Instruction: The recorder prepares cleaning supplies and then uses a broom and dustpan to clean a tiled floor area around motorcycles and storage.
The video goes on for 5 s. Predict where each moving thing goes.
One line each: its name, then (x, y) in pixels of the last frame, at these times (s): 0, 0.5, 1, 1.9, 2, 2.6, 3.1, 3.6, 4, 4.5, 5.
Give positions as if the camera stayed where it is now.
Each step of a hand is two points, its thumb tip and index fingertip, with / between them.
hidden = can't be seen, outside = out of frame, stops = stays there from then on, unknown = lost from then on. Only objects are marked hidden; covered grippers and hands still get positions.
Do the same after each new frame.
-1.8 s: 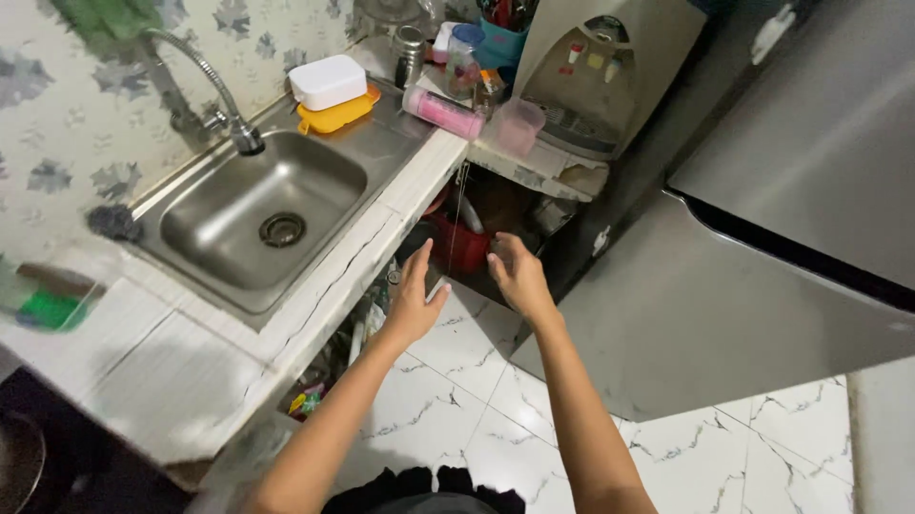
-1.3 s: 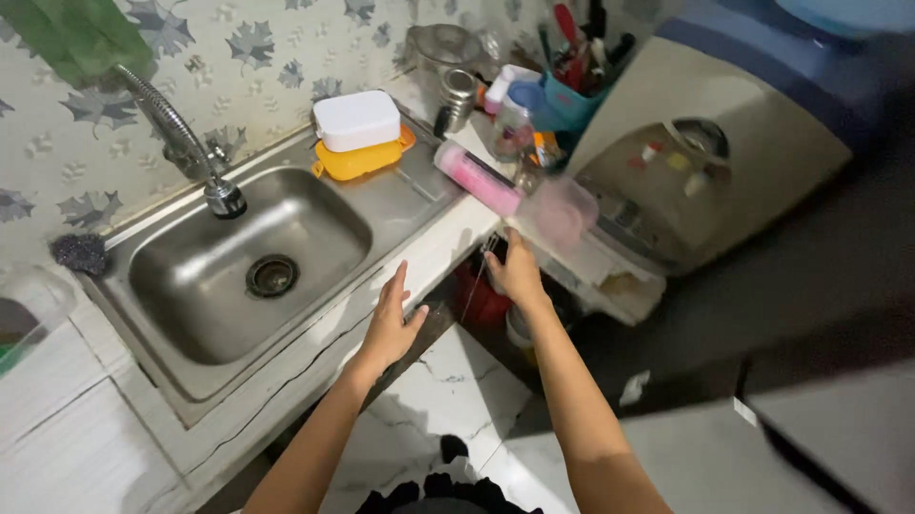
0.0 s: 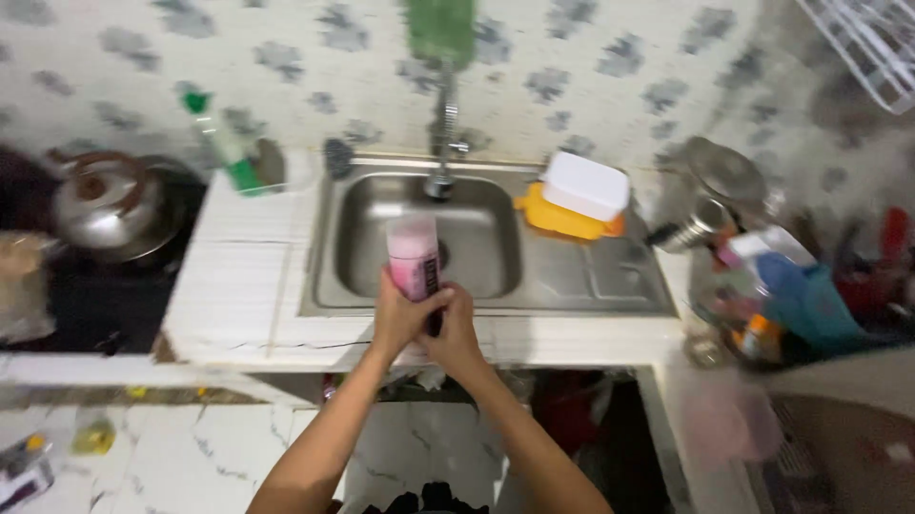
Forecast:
pink plastic bottle: (416, 271) (248, 353) (150, 390) (154, 368) (170, 353) (169, 324) hidden hidden hidden hidden hidden
left hand: (450, 293)/(403, 262) (265, 377)/(224, 302) (157, 409)/(114, 340) (154, 377)/(128, 318) (172, 359)/(129, 309) (101, 378)/(96, 377) outside outside unknown
right hand: (415, 324)/(443, 286) (232, 312)/(241, 276) (133, 326)/(139, 301) (150, 298)/(154, 289) (165, 280)/(174, 276) (85, 251)/(89, 238) outside outside outside outside outside

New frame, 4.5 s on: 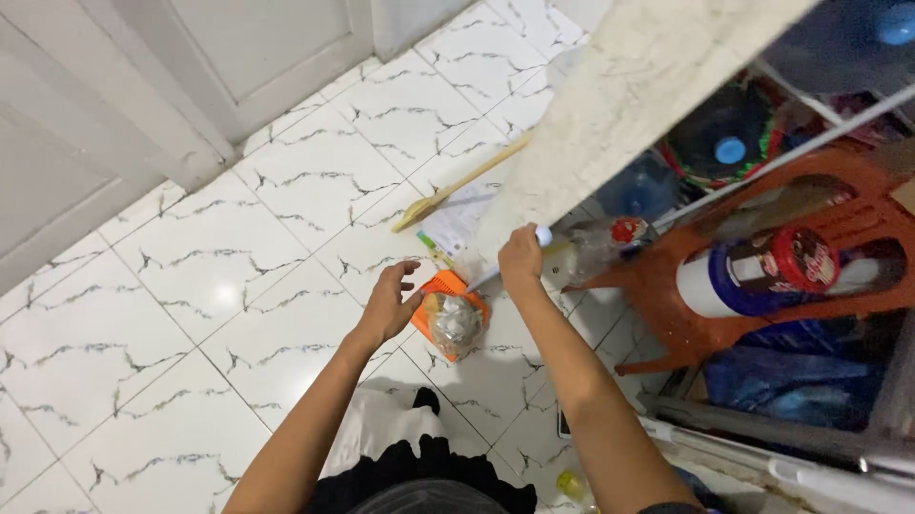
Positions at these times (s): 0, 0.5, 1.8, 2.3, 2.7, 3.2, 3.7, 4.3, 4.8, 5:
orange long-handled dustpan with trash: (453, 311) (438, 288) (292, 192) (299, 162) (331, 147) (341, 112) outside outside outside outside
yellow broom: (465, 181) (465, 181) (465, 181) (465, 181) (479, 185) (455, 132) (433, 67) (487, 6) outside outside
left hand: (423, 294)/(418, 264) (397, 265)/(396, 245) (301, 224)/(298, 212) (353, 180)/(332, 145) (362, 152)/(361, 147) (352, 108)/(350, 102) outside outside outside outside
right hand: (513, 252)/(517, 245) (506, 263)/(509, 257) (348, 198)/(352, 191) (347, 98)/(349, 123) (484, 149)/(500, 173) (458, 61)/(457, 76) outside outside outside outside

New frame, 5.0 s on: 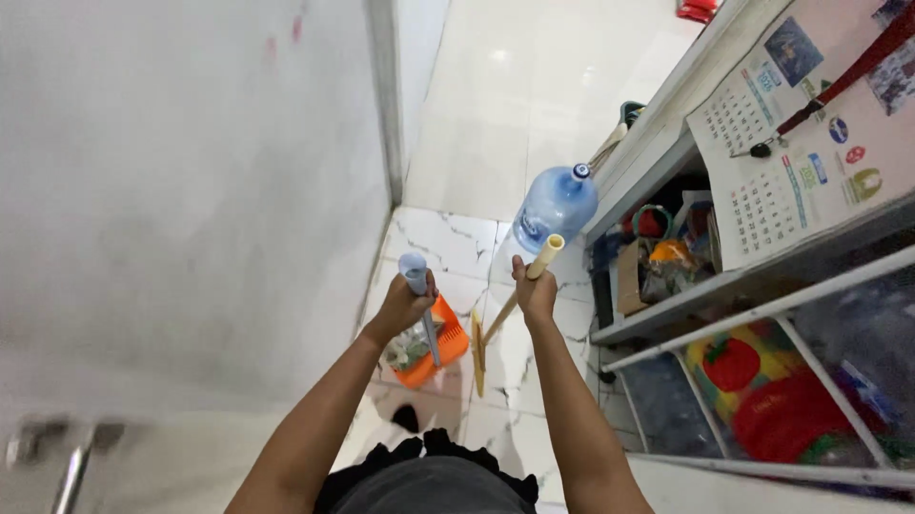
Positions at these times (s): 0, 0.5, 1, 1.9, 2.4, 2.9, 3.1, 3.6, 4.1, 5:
orange long-handled dustpan with trash: (427, 341) (456, 179) (494, 71) outside outside outside outside outside outside outside
yellow broom: (510, 304) (530, 170) (556, 72) outside outside outside outside outside outside outside
left hand: (431, 298)/(426, 294) (470, 152)/(465, 143) (503, 51)/(498, 42) outside outside outside outside outside outside outside
right hand: (515, 256)/(516, 280) (538, 144)/(542, 166) (559, 59)/(560, 74) outside outside outside outside outside outside outside

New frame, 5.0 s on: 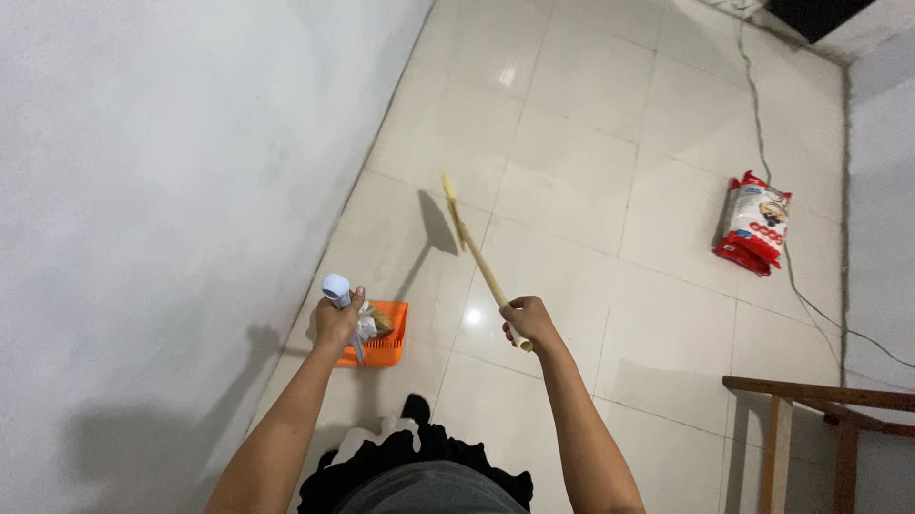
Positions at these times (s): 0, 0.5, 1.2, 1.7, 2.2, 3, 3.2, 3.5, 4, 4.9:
orange long-handled dustpan with trash: (369, 331) (470, 237) (573, 55) outside outside outside outside outside outside outside
yellow broom: (482, 266) (580, 227) (655, 84) outside outside outside outside outside outside outside
left hand: (363, 291)/(357, 306) (465, 179)/(454, 192) outside/(566, 9) outside outside outside outside outside outside outside
right hand: (504, 309)/(507, 310) (581, 256)/(580, 263) (654, 111)/(653, 118) (684, 2)/(679, 11) outside outside outside outside outside outside

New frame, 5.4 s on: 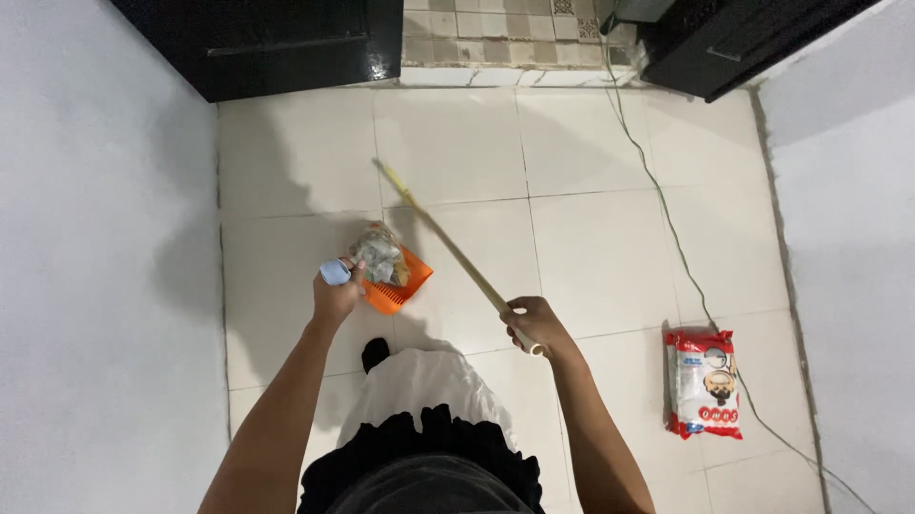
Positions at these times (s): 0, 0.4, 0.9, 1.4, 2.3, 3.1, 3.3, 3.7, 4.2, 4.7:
orange long-handled dustpan with trash: (389, 271) (389, 268) (391, 267) (395, 258) (502, 50) outside outside outside outside (436, 15)
yellow broom: (459, 258) (441, 276) (443, 260) (504, 183) outside outside outside outside outside outside
left hand: (365, 262)/(358, 275) (356, 254)/(349, 264) (367, 243)/(358, 254) (401, 167)/(392, 187) outside outside outside outside outside outside
right hand: (503, 315)/(503, 311) (462, 321)/(464, 329) (458, 307)/(461, 317) (526, 236)/(522, 237) outside outside outside outside outside outside

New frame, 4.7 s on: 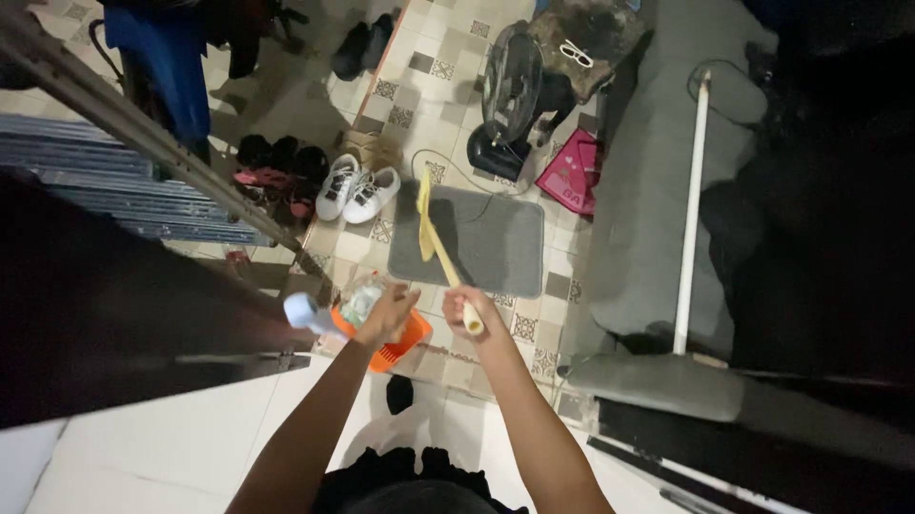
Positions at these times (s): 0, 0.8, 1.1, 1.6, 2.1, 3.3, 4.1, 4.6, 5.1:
yellow broom: (443, 257) (474, 106) (451, 50) (470, 5) outside outside outside outside outside
left hand: (417, 293)/(410, 294) (418, 183)/(412, 180) (423, 122)/(416, 121) (414, 86)/(408, 87) (393, 27)/(388, 31) outside outside outside outside
right hand: (450, 292)/(467, 301) (464, 149)/(470, 151) (470, 78)/(482, 83) (468, 36)/(478, 35) outside outside outside outside outside

